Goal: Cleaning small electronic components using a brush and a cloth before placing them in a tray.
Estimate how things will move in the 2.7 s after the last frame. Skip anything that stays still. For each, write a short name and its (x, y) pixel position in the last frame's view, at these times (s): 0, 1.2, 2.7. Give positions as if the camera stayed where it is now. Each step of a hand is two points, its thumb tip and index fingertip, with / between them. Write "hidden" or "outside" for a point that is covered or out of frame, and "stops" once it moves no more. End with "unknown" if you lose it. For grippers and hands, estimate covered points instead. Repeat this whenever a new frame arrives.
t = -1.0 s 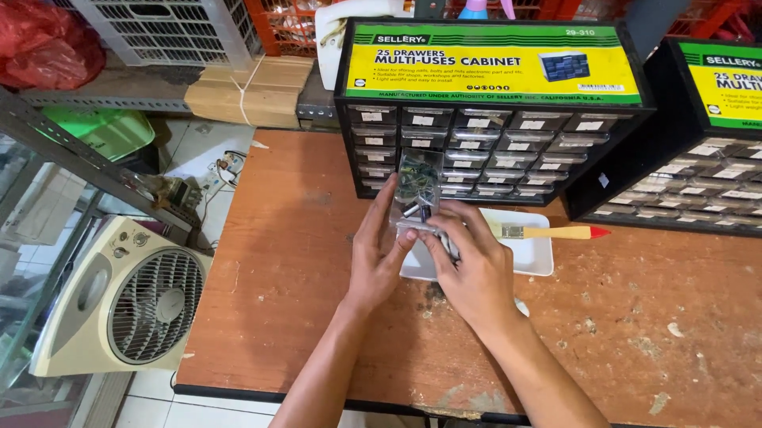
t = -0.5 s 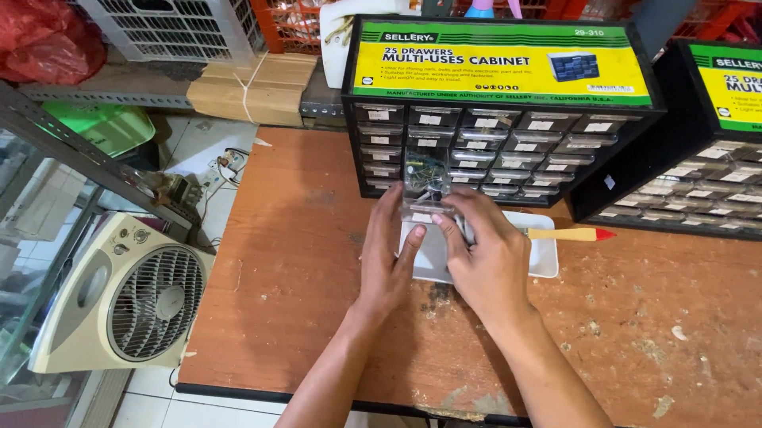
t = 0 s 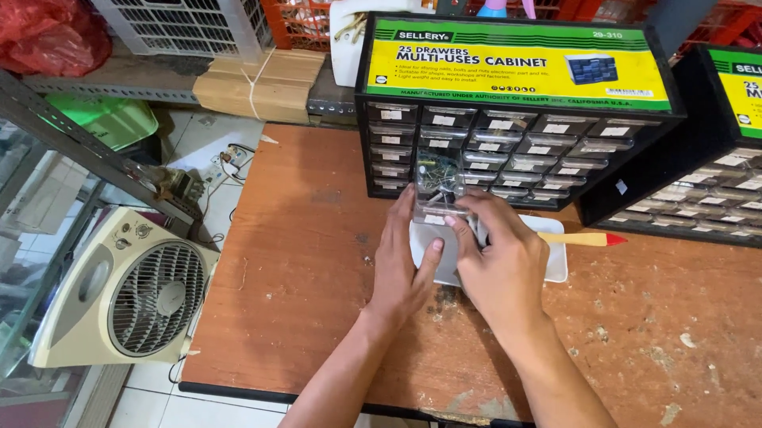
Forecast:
clear plastic drawer with mixed components: (437, 188) (438, 191) (440, 166)
clear plastic drawer with green components: (483, 162) (483, 162) (487, 185)
grey cloth: (481, 234) (474, 239) (481, 274)
left hand: (439, 239)/(413, 191) (438, 236)/(414, 221) (463, 247)/(456, 214)
right hand: (452, 214)/(457, 207) (447, 228)/(457, 222) (485, 225)/(476, 229)

